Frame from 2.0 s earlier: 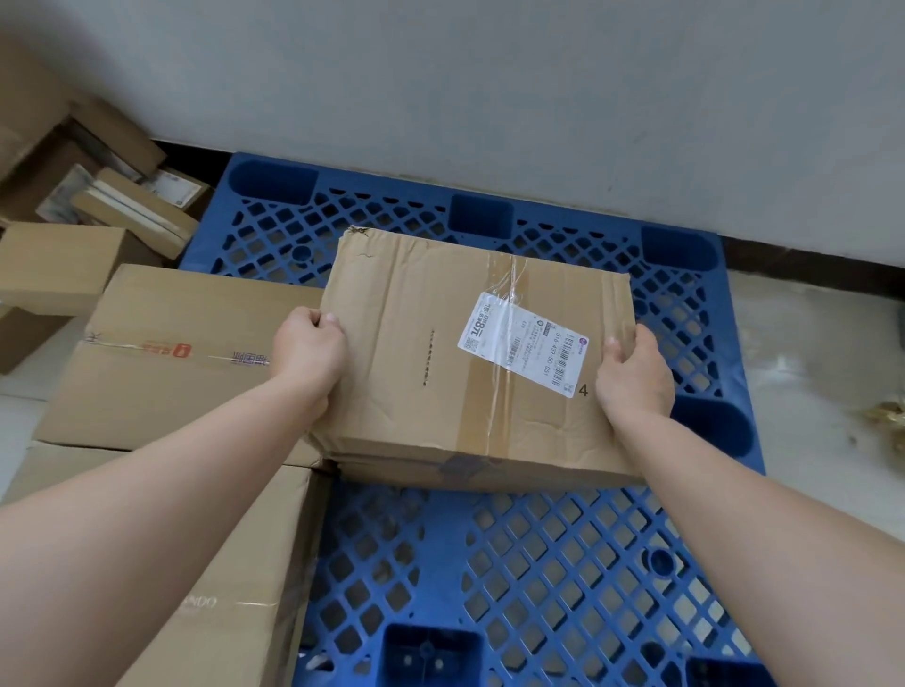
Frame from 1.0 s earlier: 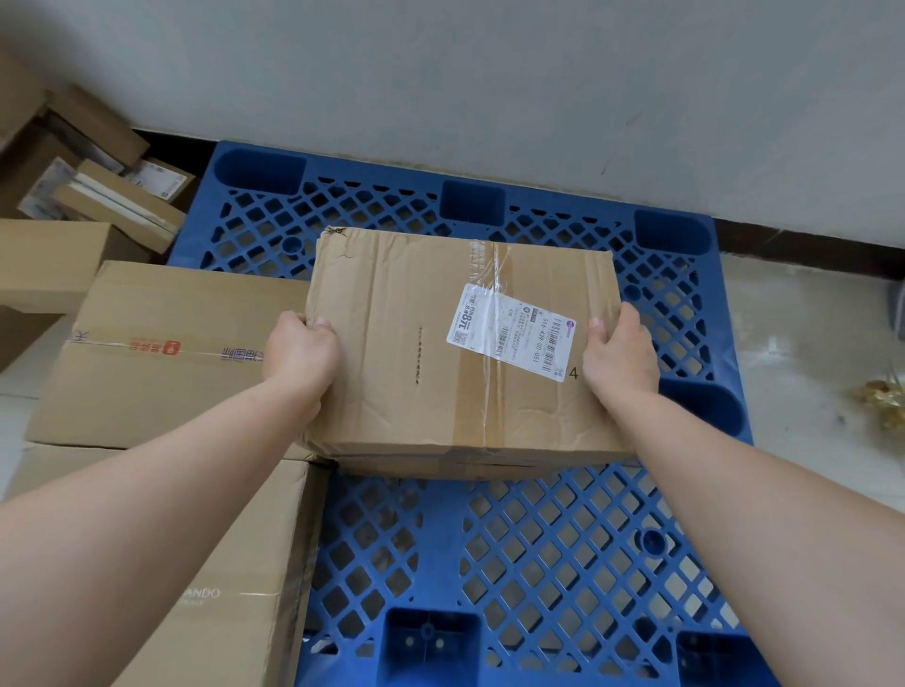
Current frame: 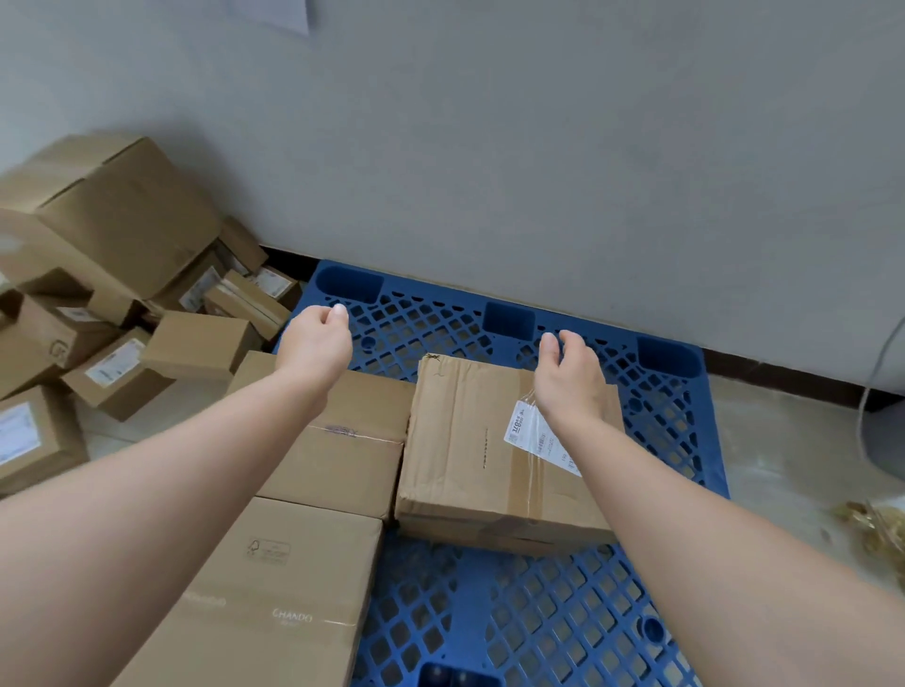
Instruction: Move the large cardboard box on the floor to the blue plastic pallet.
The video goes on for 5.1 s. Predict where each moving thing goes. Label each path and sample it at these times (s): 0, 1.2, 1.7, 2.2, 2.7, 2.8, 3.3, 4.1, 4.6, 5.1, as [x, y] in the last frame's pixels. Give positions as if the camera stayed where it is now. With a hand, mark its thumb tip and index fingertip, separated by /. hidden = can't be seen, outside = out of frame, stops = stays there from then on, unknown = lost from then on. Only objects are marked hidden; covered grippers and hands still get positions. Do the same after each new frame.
large plain taped cardboard box: [106, 220] [106, 220] [106, 220] [106, 220] [106, 220] [106, 220] [106, 220] [106, 220] [109, 212] [129, 217]
left hand: [331, 306]/[344, 329] outside outside outside outside outside outside outside outside/[12, 158] [15, 142]/[19, 155]
right hand: [555, 330]/[561, 327] outside/[25, 115] outside outside outside outside outside [64, 121]/[105, 138] [95, 165]/[130, 167] [142, 183]/[171, 184]

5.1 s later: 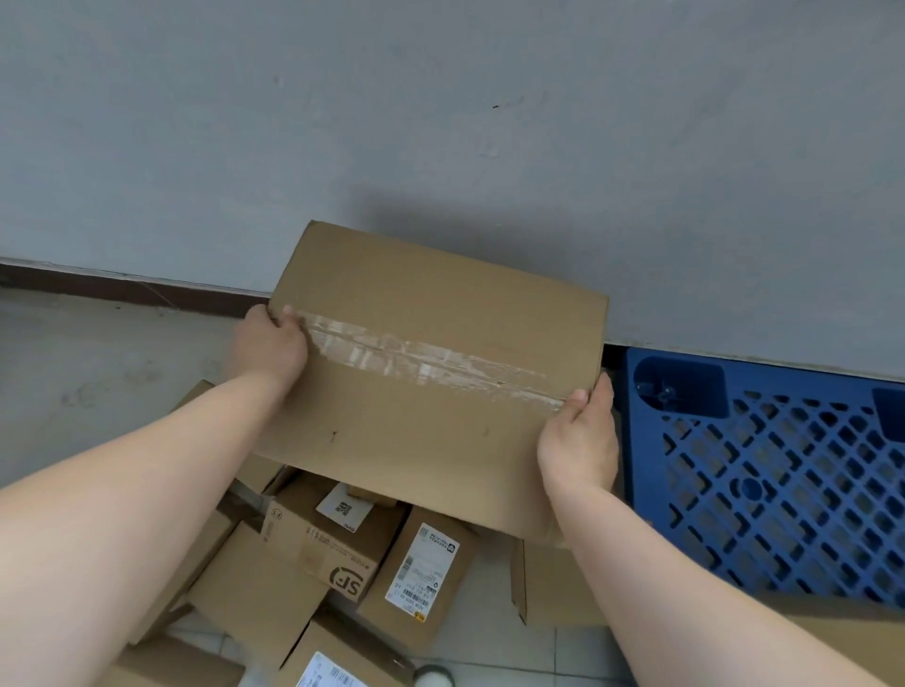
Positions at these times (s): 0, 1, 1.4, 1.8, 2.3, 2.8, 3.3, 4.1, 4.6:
large plain taped cardboard box: [431, 371] [564, 390] [739, 487] outside outside hidden hidden hidden hidden
left hand: [282, 303]/[273, 313] [283, 358]/[308, 435] [388, 464]/[432, 565] outside unknown
right hand: [589, 388]/[611, 366] outside/[893, 394] outside outside unknown

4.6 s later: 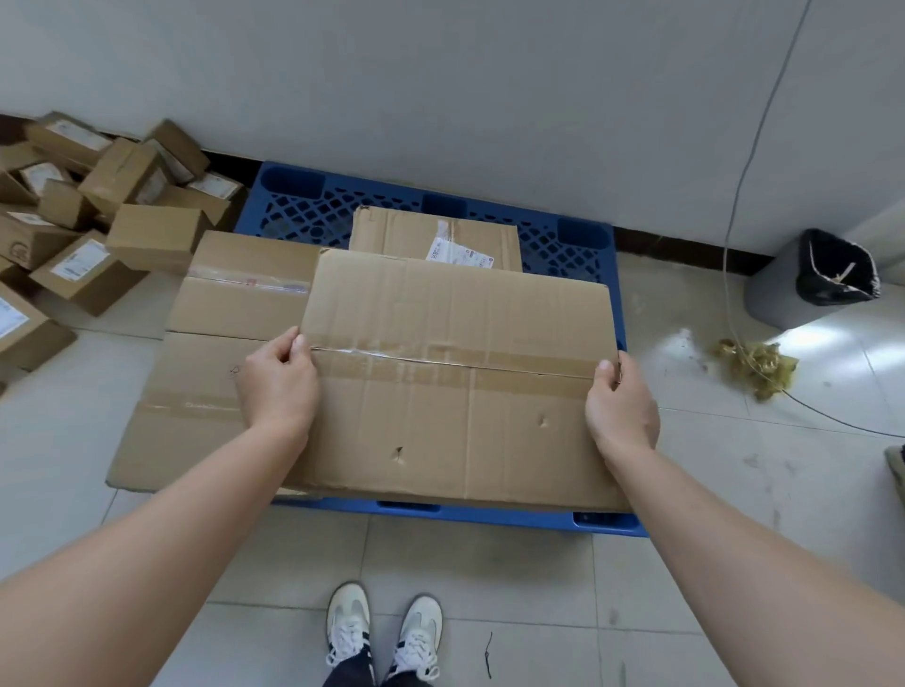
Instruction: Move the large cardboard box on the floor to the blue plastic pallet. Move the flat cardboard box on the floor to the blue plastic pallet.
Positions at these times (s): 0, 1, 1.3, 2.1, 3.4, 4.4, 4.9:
large plain taped cardboard box: [460, 377] [432, 410] [422, 415] [417, 418] [319, 408] hidden hidden
left hand: [295, 337]/[293, 326] [325, 387]/[323, 378] [323, 394]/[320, 387] [326, 389]/[324, 392] outside outside outside
right hand: [612, 361]/[614, 353] [534, 398]/[542, 389] [515, 406]/[525, 397] [503, 407]/[518, 400] [238, 174]/[274, 170] outside outside

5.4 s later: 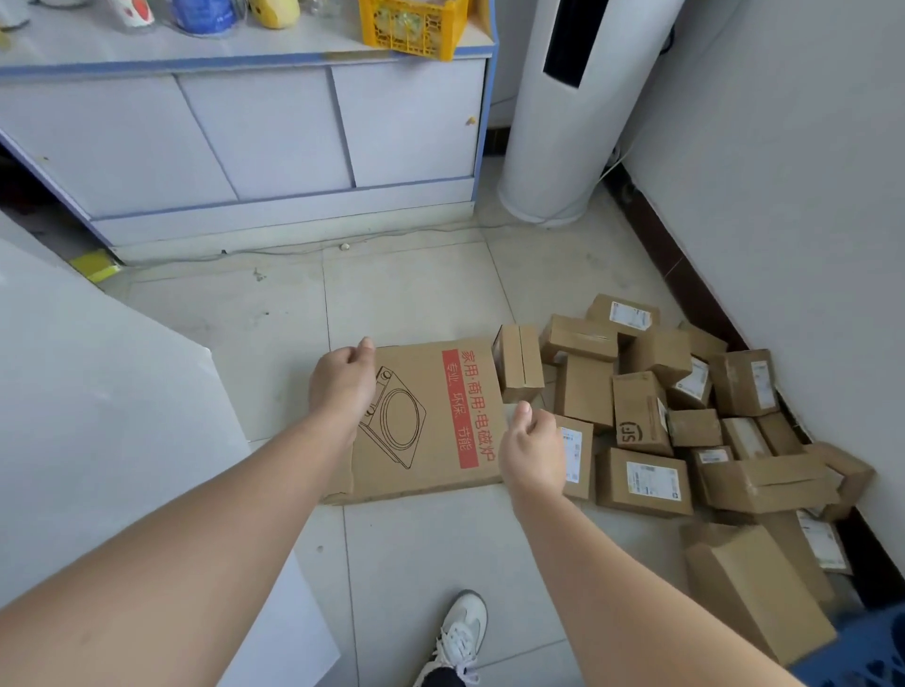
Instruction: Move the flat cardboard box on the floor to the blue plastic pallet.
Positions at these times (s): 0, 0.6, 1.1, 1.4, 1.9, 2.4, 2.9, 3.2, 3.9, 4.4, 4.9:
flat induction cooker box with red print: [410, 418] [410, 418] [411, 423] [411, 418] [406, 369] [392, 391] [388, 403] [392, 401] [494, 374] [627, 439] outside
left hand: [360, 337]/[373, 367] [410, 332]/[411, 347] [401, 358]/[394, 374] [406, 349]/[397, 346] [377, 343]/[364, 334] [351, 344]/[330, 332] [328, 366]/[312, 375] [314, 377]/[310, 380] [393, 291]/[392, 309] [578, 309]/[565, 293] [781, 575]/[750, 531]
right hand: [527, 401]/[521, 413] [501, 422]/[504, 434] [469, 464]/[466, 482] [463, 451]/[472, 467] [462, 390]/[488, 380] [459, 366]/[470, 344] [455, 387]/[466, 376] [464, 381]/[475, 369] [630, 358]/[647, 341] [883, 506]/outside outside

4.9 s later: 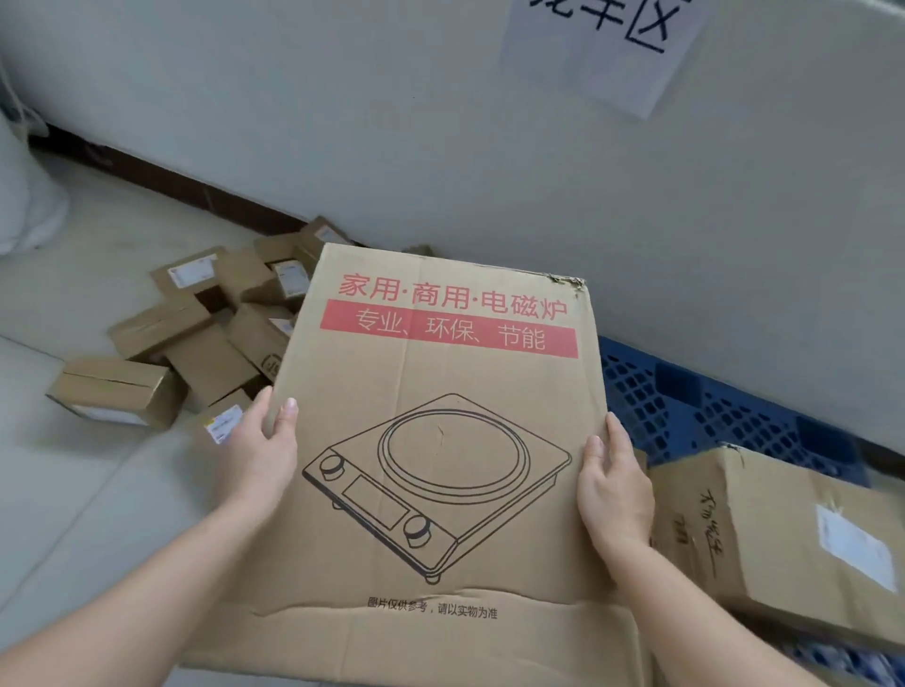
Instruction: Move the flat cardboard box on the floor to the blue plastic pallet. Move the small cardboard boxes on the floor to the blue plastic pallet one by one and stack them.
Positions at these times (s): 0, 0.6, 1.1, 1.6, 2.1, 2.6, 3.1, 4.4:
flat induction cooker box with red print: [431, 460] [569, 585] [570, 612] [580, 621] [568, 584] stops
small cardboard box with white and yellow label: [226, 425] [226, 425] [226, 425] [226, 425] [226, 425] [226, 425] [226, 425] [242, 436]
left hand: [289, 397]/[269, 383] [465, 512]/[445, 490] [483, 539]/[462, 518] [492, 550]/[468, 530] [478, 451]/[467, 453] [328, 336]/[333, 367] [209, 293]/[224, 319] [205, 428]/[206, 423]
right hand: [596, 436]/[610, 410] [720, 604]/[724, 577] [704, 627]/[710, 604] [717, 626]/[725, 614] [666, 501]/[663, 492] [474, 357]/[471, 359] [345, 295]/[345, 303] [266, 408]/[264, 410]

